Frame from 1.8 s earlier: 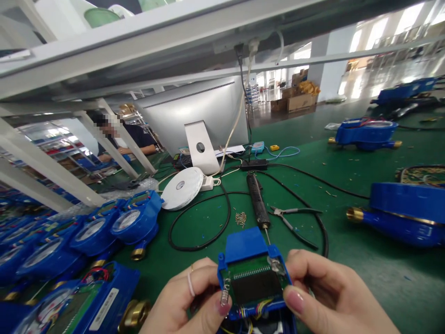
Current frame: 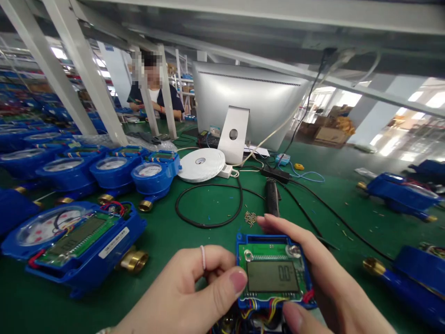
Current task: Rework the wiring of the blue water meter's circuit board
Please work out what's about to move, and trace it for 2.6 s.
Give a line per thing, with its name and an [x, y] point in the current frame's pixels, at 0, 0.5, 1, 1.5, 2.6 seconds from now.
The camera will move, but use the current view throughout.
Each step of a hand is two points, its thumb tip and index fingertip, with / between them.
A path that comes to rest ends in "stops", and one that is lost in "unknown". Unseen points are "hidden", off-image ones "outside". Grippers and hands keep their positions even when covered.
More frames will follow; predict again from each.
LCD circuit board in blue tray: [272, 274] [273, 279] [273, 279] [274, 280] [276, 289]
left hand: [250, 274]/[233, 301] [254, 274]/[235, 301] [253, 277]/[229, 306] [253, 273]/[231, 304] [247, 272]/[237, 291]
right hand: [279, 297]/[275, 223] [276, 303]/[270, 223] [283, 300]/[274, 221] [275, 296]/[268, 218] [269, 306]/[272, 231]

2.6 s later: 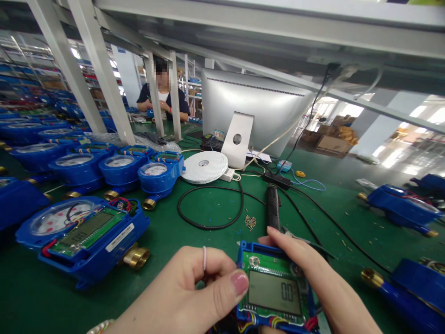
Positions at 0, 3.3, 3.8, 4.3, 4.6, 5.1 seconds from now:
LCD circuit board in blue tray: [275, 289] [261, 273] [261, 273] [268, 282] [267, 287] [275, 288]
left hand: [248, 271]/[237, 291] [242, 257]/[234, 276] [248, 255]/[232, 276] [246, 261]/[231, 282] [248, 265]/[233, 284] [239, 286]/[244, 273]

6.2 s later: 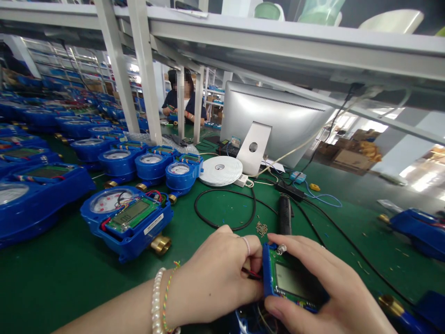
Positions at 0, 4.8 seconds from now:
left hand: [265, 290]/[253, 280] [255, 299]/[243, 302]

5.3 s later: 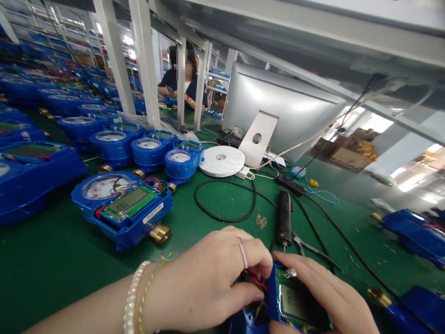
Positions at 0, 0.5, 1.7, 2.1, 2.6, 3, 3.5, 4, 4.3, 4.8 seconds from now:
LCD circuit board in blue tray: [296, 299] [297, 302] [301, 303] [300, 304] [300, 301] [290, 299] [288, 298] [287, 298] [283, 296] [282, 296]
left hand: [262, 292]/[264, 284] [258, 295]/[262, 289] [243, 268]/[263, 277] [253, 303]/[261, 282] [266, 300]/[252, 285] [260, 279]/[257, 273] [263, 288]/[278, 254] [250, 288]/[272, 252] [249, 280]/[264, 260] [249, 278]/[258, 275]
right hand: [274, 317]/[281, 261] [275, 317]/[284, 261] [275, 318]/[289, 261] [274, 319]/[286, 260] [277, 311]/[286, 259] [266, 312]/[276, 258] [262, 310]/[271, 256] [265, 310]/[269, 259] [261, 308]/[264, 256] [261, 306]/[261, 253]

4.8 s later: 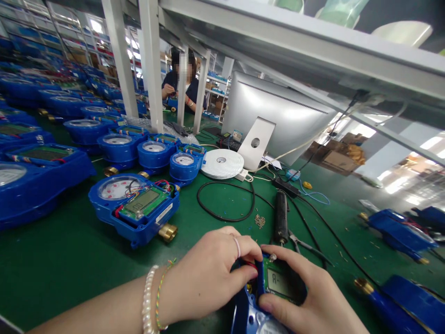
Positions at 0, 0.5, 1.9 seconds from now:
blue water meter body: [254, 314] [266, 325] [249, 316]
left hand: [254, 268]/[262, 265] [273, 300]/[276, 281] [269, 298]/[279, 255]
right hand: [263, 292]/[262, 248] [283, 299]/[269, 247] [326, 291]/[305, 248]

